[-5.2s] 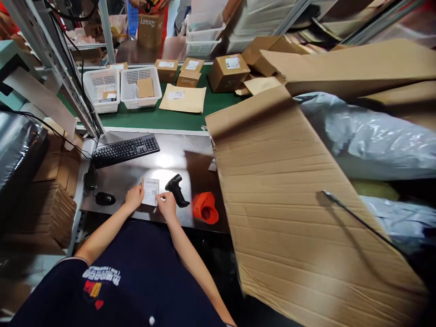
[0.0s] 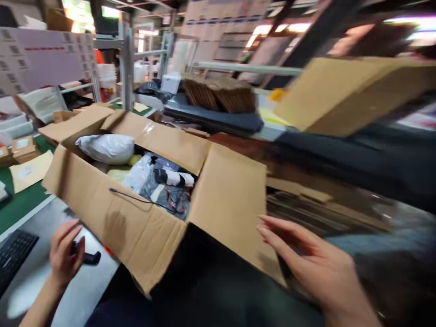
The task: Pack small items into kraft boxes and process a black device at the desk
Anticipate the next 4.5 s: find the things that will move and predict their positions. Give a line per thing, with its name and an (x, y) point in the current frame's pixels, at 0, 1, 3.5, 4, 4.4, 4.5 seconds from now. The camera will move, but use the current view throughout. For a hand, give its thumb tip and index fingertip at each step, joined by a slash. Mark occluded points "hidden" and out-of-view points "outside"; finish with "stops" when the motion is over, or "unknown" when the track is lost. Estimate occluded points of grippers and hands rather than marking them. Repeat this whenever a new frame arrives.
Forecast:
left hand: (84, 237)/(83, 229) (150, 214)/(149, 204) unknown
right hand: (251, 227)/(247, 217) (153, 181)/(151, 186) (120, 147)/(114, 136) (81, 168)/(80, 169) (97, 167)/(93, 167) (100, 164)/(95, 163)

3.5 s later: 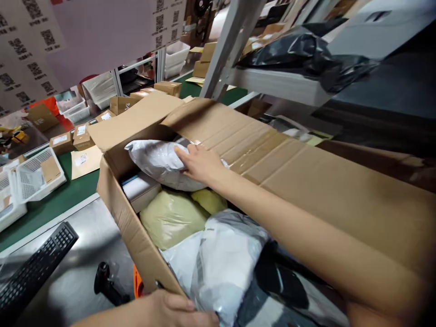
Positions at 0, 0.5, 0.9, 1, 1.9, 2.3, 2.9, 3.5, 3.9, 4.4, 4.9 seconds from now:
small black CYCPLUS product box: hidden hidden (130, 182) (136, 183) outside outside outside outside outside outside outside
long gray-white poly mailer: (166, 164) (6, 288) stops
right hand: (181, 171)/(174, 150) (123, 183)/(121, 183) (141, 189)/(137, 186) (145, 190)/(140, 185) outside outside outside outside outside outside outside

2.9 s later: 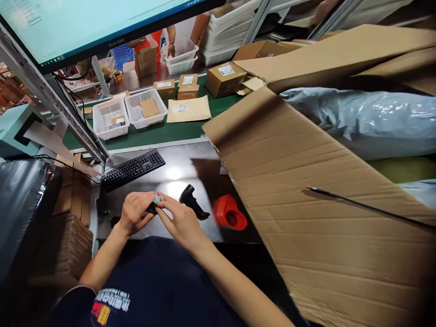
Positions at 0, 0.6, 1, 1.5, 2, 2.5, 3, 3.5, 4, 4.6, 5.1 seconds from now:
small black CYCPLUS product box: (153, 205) (168, 206) (163, 207) (164, 210) (169, 204) (181, 201) (170, 205) (169, 201) (164, 195) (167, 205) (168, 207)
left hand: (155, 212)/(155, 195) (170, 213)/(169, 197) (169, 218)/(166, 198) (165, 221)/(159, 200) (170, 212)/(169, 197) (181, 214)/(181, 184) (174, 215)/(164, 194) (165, 211)/(158, 188) (165, 187)/(156, 190) (161, 195)/(165, 194) (175, 217)/(169, 198)
right hand: (159, 208)/(154, 208) (175, 206)/(176, 212) (173, 207)/(170, 209) (177, 211)/(169, 211) (178, 209)/(169, 206) (183, 203)/(181, 207) (177, 209)/(175, 210) (172, 207)/(171, 208) (174, 203)/(169, 200) (170, 197)/(174, 210) (175, 202)/(172, 199)

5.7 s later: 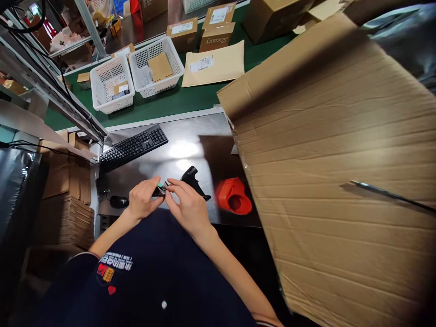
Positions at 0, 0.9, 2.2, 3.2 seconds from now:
small black CYCPLUS product box: (158, 191) (149, 185) (140, 179) (140, 179)
small clear plastic bag: hidden hidden (164, 188) (157, 180)
left hand: (162, 194)/(161, 179) (154, 190)/(150, 180) (162, 184)/(160, 182) (154, 179)/(156, 177)
right hand: (168, 192)/(164, 191) (166, 186)/(165, 184) (169, 185)/(168, 184) (160, 180)/(161, 179)

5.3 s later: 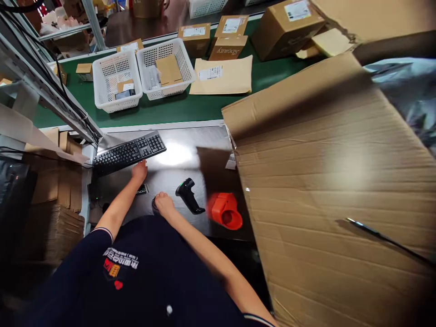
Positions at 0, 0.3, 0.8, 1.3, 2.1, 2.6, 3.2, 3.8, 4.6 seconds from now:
small black CYCPLUS product box: (141, 190) (141, 190) (141, 190) (141, 190) (142, 190) (140, 188) (126, 192) (132, 202) (126, 203)
black rubber rings: (155, 204) (154, 198) (167, 194) (166, 198) (165, 204) (167, 204) (167, 198) (163, 208) (155, 210)
small clear plastic bag: hidden hidden (151, 166) (134, 179) stops
right hand: (161, 202)/(156, 201) (160, 197)/(159, 198) (169, 191)/(168, 187) (161, 198)/(156, 196) (173, 204)/(169, 201) (174, 201)/(170, 199) (170, 196)/(166, 193) (169, 208)/(169, 211) (144, 227)/(130, 203)

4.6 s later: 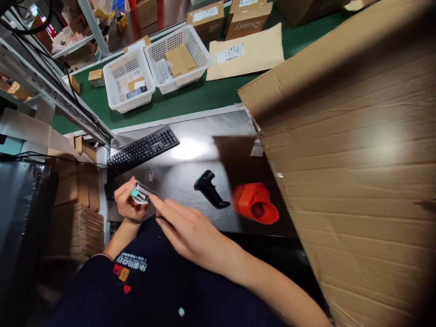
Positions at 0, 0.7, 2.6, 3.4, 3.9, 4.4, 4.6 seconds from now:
small black CYCPLUS product box: (140, 193) (149, 188) (157, 189) (161, 192) (156, 183) (169, 200) (167, 196)
black rubber rings: (171, 201) (161, 202) hidden (174, 192) (174, 187) (183, 189) (183, 193)
left hand: (147, 199)/(134, 187) (159, 196)/(146, 182) (170, 192)/(164, 182) (171, 196)/(164, 181) (169, 187)/(160, 182) (176, 201)/(169, 190) (175, 199)/(167, 187)
right hand: (161, 219)/(145, 195) (171, 207)/(166, 209) unknown

